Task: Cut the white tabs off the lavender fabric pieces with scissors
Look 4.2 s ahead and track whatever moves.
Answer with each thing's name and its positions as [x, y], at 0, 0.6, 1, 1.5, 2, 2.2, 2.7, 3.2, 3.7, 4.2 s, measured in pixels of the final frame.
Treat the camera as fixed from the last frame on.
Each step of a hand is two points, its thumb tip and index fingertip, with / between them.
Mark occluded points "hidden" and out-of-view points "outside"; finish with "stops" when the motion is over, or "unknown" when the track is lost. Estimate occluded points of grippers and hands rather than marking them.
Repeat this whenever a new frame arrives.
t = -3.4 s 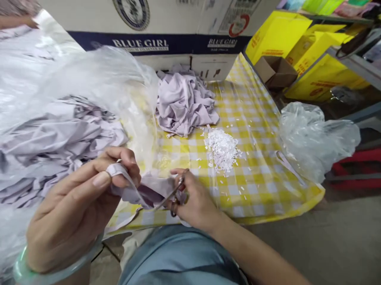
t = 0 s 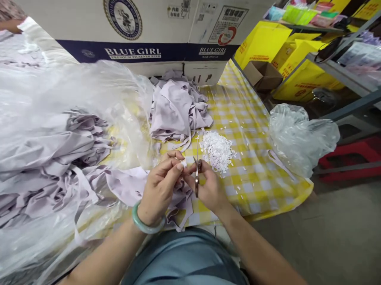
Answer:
metal scissors: [197, 173] [207, 173] [213, 185] [215, 185] [214, 186] [214, 186] [224, 189] [186, 206] [203, 187] [173, 194]
lavender fabric piece: [140, 186] [158, 185] [157, 183] [163, 183] [165, 182] [166, 182] [169, 183] [162, 183] [158, 179] [152, 179]
left hand: [182, 162]/[186, 173] [202, 166]/[206, 173] [201, 166]/[205, 175] [205, 170]/[208, 180] [208, 171]/[212, 179] [208, 171]/[211, 181] [218, 172]/[220, 182] [161, 126]/[170, 138] [181, 200]/[173, 205] [167, 200]/[165, 198]
right hand: [182, 176]/[190, 173] [189, 176]/[192, 175] [199, 194]/[215, 196] [202, 194]/[219, 197] [201, 194]/[217, 196] [202, 193]/[219, 197] [215, 189]/[227, 202] [185, 210]/[193, 207] [191, 194]/[197, 190] [177, 197]/[173, 191]

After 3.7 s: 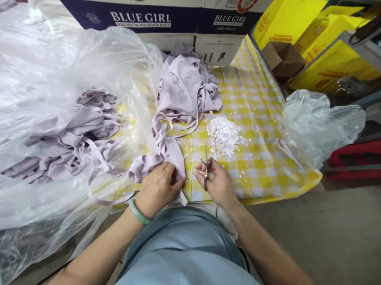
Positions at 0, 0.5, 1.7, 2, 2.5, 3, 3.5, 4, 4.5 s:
metal scissors: [207, 168] [178, 172] [179, 137] [208, 166] [212, 170] [213, 168] [227, 175] [186, 172] [186, 7]
lavender fabric piece: [164, 157] [155, 156] [145, 183] [181, 162] [192, 141] [196, 140] [206, 142] [179, 173] [172, 64]
left hand: [185, 178]/[177, 181] [171, 176]/[170, 174] [167, 145]/[176, 158] [188, 145]/[194, 159] [204, 153]/[208, 163] [208, 154]/[210, 166] [224, 157]/[226, 168] [172, 178]/[188, 163] [158, 96]/[164, 76]
right hand: [195, 173]/[201, 170] [181, 175]/[178, 169] [154, 156]/[163, 154] [193, 172]/[204, 172] [198, 181]/[217, 181] [200, 178]/[218, 181] [216, 177]/[231, 190] [191, 181]/[191, 173] [179, 30]/[188, 32]

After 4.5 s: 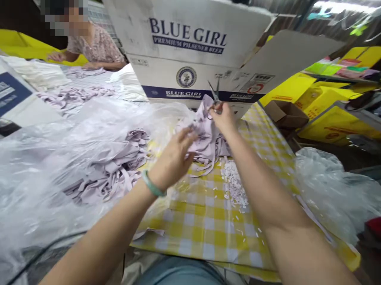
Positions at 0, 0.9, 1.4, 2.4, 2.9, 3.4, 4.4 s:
metal scissors: [216, 100] [214, 192] [224, 226] [228, 204] [186, 172] [210, 198] [212, 218]
lavender fabric piece: hidden [158, 189] [165, 190] [174, 203] [178, 205] [181, 207] [205, 225]
left hand: [192, 152]/[199, 140] [237, 277]/[248, 281] [198, 207]/[202, 211] [195, 227]/[194, 241] unknown
right hand: [209, 109]/[216, 111] [201, 208]/[205, 207] [206, 236]/[217, 235] [211, 215]/[207, 209] [164, 200]/[161, 189] [202, 196]/[204, 191] [198, 214]/[203, 212]

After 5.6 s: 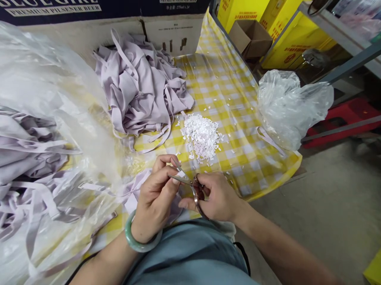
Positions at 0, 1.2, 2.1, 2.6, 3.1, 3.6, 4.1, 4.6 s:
metal scissors: [193, 185] [204, 178] [166, 179] [158, 173] [158, 182] [150, 189] [181, 177] [156, 193]
lavender fabric piece: [140, 192] [144, 208] [134, 207] [131, 216] [111, 232] [93, 264] [108, 244] [130, 235]
left hand: [177, 176]/[183, 189] [122, 197]/[133, 185] [137, 202]/[144, 202] [114, 213]/[129, 221] [66, 192]/[82, 209] [132, 198]/[137, 222] [123, 178]/[141, 190] [133, 181]/[144, 202]
right hand: [177, 206]/[201, 198] [186, 184]/[188, 177] [157, 183]/[149, 180] [134, 184]/[138, 181] [138, 187]/[140, 184] [126, 233]/[147, 219] [157, 196]/[171, 172] [136, 205]/[150, 191]

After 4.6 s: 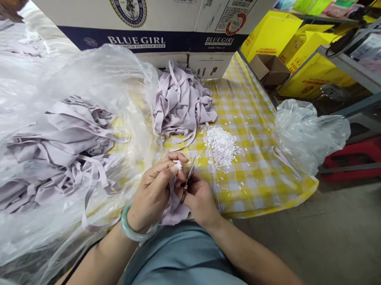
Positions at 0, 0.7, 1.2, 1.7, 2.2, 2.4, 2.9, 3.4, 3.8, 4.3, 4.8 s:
metal scissors: [187, 181] [202, 190] [202, 190] [218, 188] [220, 196] [182, 203] [185, 43] [159, 161] [168, 165] [172, 160] [206, 163]
lavender fabric piece: [174, 202] [178, 198] [173, 191] [167, 182] [179, 197] [169, 194] [180, 97] [178, 100] stops
lavender fabric piece: hidden hidden hidden hidden hidden hidden hidden [71, 158] [68, 162] [104, 174] [144, 170]
left hand: [178, 165]/[184, 182] [190, 177]/[193, 194] [193, 180]/[199, 195] [213, 175]/[216, 189] [181, 181]/[182, 183] [169, 201]/[180, 184] [114, 131]/[124, 131] [98, 158]/[102, 164] [97, 157]/[86, 173] [177, 193]/[174, 200] [176, 191]/[173, 203]
right hand: [173, 186]/[181, 179] [192, 207]/[213, 202] [191, 205]/[212, 202] [208, 196]/[228, 203] [203, 205]/[211, 179] [187, 206]/[183, 197] [183, 61]/[187, 46] [139, 168]/[153, 158] [144, 182]/[161, 176] [157, 169]/[168, 172] [193, 171]/[202, 165]

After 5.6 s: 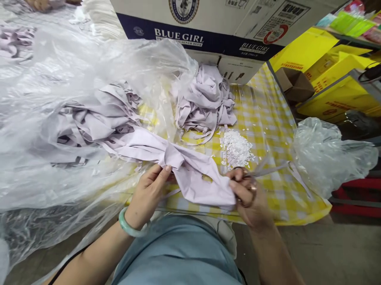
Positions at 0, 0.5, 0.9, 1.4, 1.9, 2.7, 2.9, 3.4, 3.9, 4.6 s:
metal scissors: [253, 177] [160, 141] [188, 147] [221, 155] [203, 163] [235, 187] [234, 186] [235, 185] [248, 194] [235, 184]
lavender fabric piece: [188, 170] [161, 170] [176, 170] [193, 169] [196, 164] [206, 161] [207, 160] [205, 160] [209, 164] [189, 163]
left hand: [173, 166]/[174, 173] [111, 159]/[120, 168] unknown
right hand: [228, 179]/[237, 180] [146, 157]/[146, 151] unknown

